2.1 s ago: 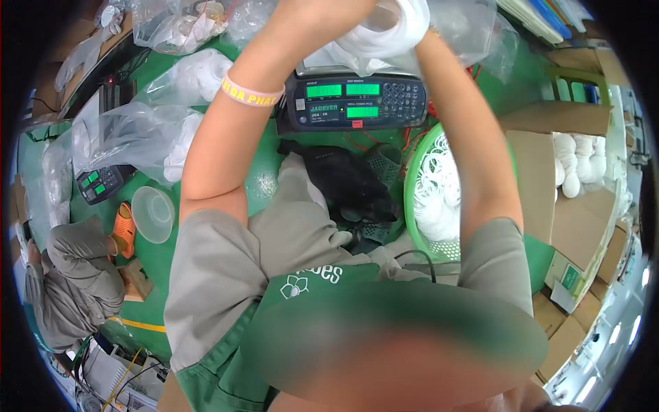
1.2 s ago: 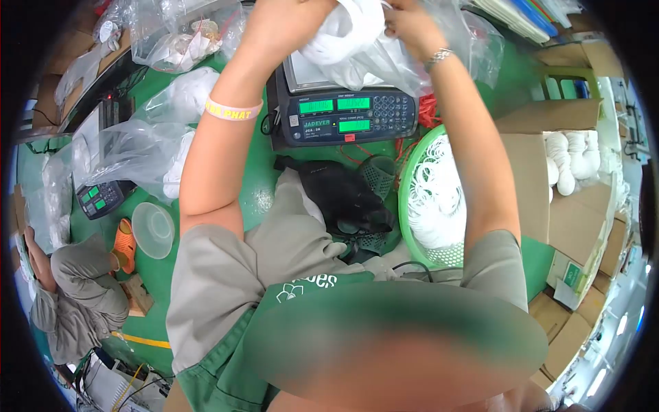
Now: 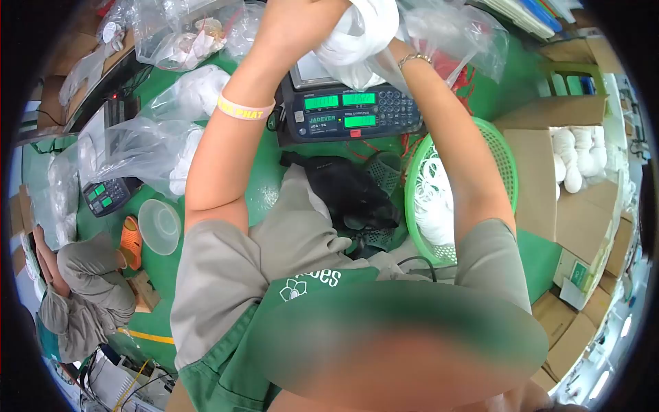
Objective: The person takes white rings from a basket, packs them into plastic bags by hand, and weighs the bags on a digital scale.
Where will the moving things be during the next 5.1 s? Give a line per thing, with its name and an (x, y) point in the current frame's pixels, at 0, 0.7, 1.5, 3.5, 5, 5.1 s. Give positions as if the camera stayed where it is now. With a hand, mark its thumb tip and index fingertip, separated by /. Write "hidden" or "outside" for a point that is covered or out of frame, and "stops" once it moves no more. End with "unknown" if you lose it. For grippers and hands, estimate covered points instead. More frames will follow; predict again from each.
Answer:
clear plastic bag: (362, 70) (370, 47) (361, 42) (274, 171) (221, 213) (221, 213)
bunch of white rings: (360, 29) (318, 14) (473, 32) (546, 242) (463, 252) (486, 271)
right hand: (374, 45)/(366, 33) (386, 7)/(385, 7) outside (549, 246)/(555, 237) (469, 250)/(470, 244) (492, 262)/(489, 258)

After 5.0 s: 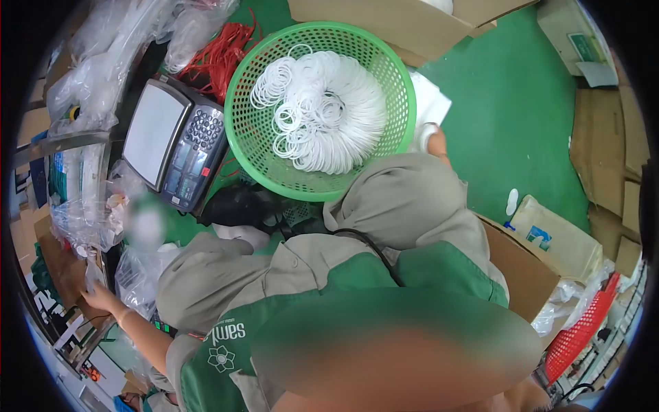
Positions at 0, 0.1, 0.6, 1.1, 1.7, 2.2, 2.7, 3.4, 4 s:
bunch of white rings: (426, 137) (456, 137) (421, 133) (533, 147) (234, 265) (201, 210) (217, 172) (314, 142) (301, 153)
clear plastic bag: hidden hidden hidden (470, 102) (186, 220) (142, 271) (139, 217) (138, 209) (145, 191)
left hand: (91, 277)/(83, 284) (76, 244)/(64, 243) (99, 224)/(84, 204) (140, 186)/(155, 155) (174, 219)/(193, 212) (93, 239)/(108, 249) (86, 232)/(85, 228) (98, 223)/(91, 207) (110, 206)/(102, 189)
right hand: (430, 129)/(426, 123) (451, 122)/(445, 120) (428, 130)/(433, 125) (523, 107)/(514, 108) (208, 256)/(200, 248) (171, 203)/(174, 198) (191, 165)/(193, 161) (307, 131)/(291, 132) (304, 145)/(281, 140)

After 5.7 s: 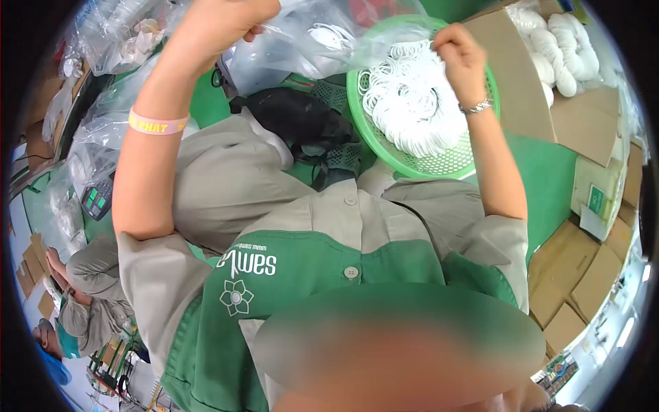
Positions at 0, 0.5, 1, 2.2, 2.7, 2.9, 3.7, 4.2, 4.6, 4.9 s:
clear plastic bag: (314, 43) (320, 49) (320, 51) (290, 38) outside outside outside outside outside outside
left hand: (278, 7)/outside (274, 10)/outside (287, 1)/outside outside unknown
right hand: (436, 44)/(432, 40) (382, 114)/(374, 79) (410, 134)/(397, 128) (343, 13)/outside unknown

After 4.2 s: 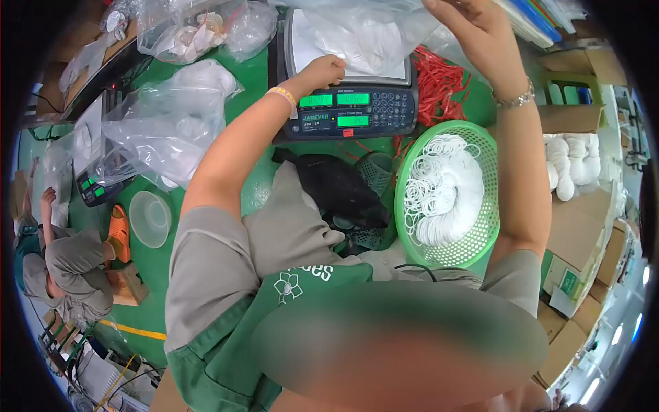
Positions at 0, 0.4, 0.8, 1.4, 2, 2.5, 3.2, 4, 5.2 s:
clear plastic bag: (360, 36) (364, 45) (364, 45) (406, 37) (386, 6) (376, 18) (355, 47) stops
single white ring: hidden (520, 84) (520, 102) hidden hidden hidden hidden hidden hidden
bunch of white rings: hidden hidden hidden hidden outside (426, 52) (329, 61) (307, 160) (315, 149)
left hand: (344, 75)/(344, 71) (284, 41)/(284, 38) (203, 5)/(212, 2) (393, 29)/outside outside (431, 36)/outside outside (302, 151)/(307, 146) (316, 143)/(327, 136)
right hand: (431, 2)/outside (555, 104)/(531, 62) (545, 113)/(528, 80) (384, 46)/(388, 43) outside (453, 46)/(436, 42) (372, 133)/(373, 133) (351, 147)/(352, 149) (351, 144)/(352, 139)

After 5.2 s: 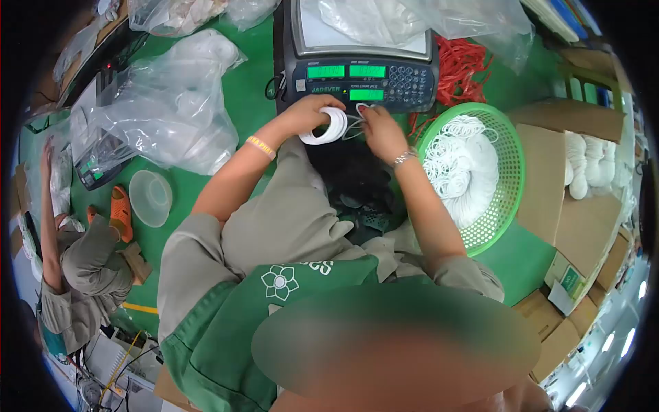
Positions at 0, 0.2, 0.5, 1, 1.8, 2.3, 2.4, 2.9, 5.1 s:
clear plastic bag: (376, 21) (376, 21) (376, 21) (376, 21) (376, 21) (376, 21) (376, 21) (376, 21) (167, 282)
bunch of white rings: (324, 125) (331, 110) (363, 129) (362, 158) (360, 155) (360, 156) (360, 156) (362, 149) (519, 215)
few loose white rings: (357, 118) (465, 65) hidden hidden hidden hidden hidden hidden hidden
small bunch of white rings: hidden hidden hidden hidden (420, 132) (483, 59) (499, 11) (474, 33) hidden
left hand: (325, 118)/(338, 111) (331, 102)/(338, 95) (358, 119)/(370, 114) (364, 148)/(372, 151) (362, 146)/(370, 150) (363, 148)/(368, 151) (363, 147)/(367, 151) (365, 137)/(376, 140) unknown
right hand: (364, 121)/(365, 115) (476, 63)/(472, 51) outside (389, 162)/(386, 162) (436, 138)/(433, 141) (495, 77)/(491, 84) (522, 29)/(509, 31) (496, 51)/(487, 55) (523, 219)/(527, 208)

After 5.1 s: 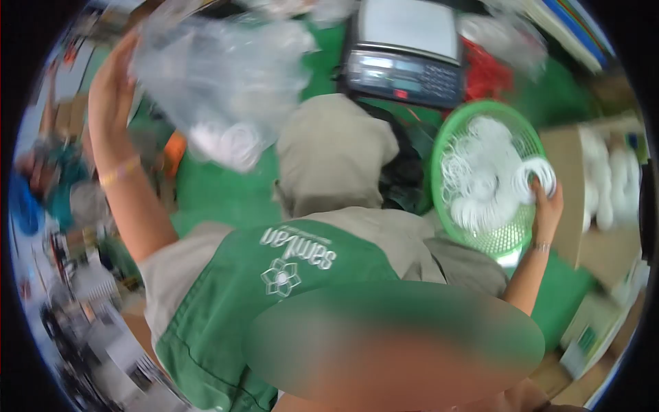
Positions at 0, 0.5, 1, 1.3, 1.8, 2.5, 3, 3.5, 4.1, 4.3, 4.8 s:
clear plastic bag: (224, 91) (285, 45) stops
clear plastic bag: hidden (512, 256) (512, 256) (511, 255) (553, 279) (517, 131) (486, 128) (468, 148) (488, 143) (480, 127) (487, 134)
left hand: (111, 65)/(125, 44) (187, 53)/(181, 53) outside (417, 5)/outside (542, 152)/(536, 150) (512, 148)/(517, 134) (472, 157)/(459, 142) (496, 114)/(535, 62) (449, 62)/(458, 68) (452, 51)/(461, 50) (454, 45)/(472, 57)
right hand: (538, 180)/(541, 173) (542, 244)/(544, 245) (485, 249)/(484, 251) (489, 260)/(490, 259) (561, 312)/(558, 307) (548, 165)/(534, 149) (478, 132)/(473, 139) (523, 140)/(521, 146) (475, 213)/(500, 188) (462, 223)/(483, 190) (496, 219)/(507, 197)

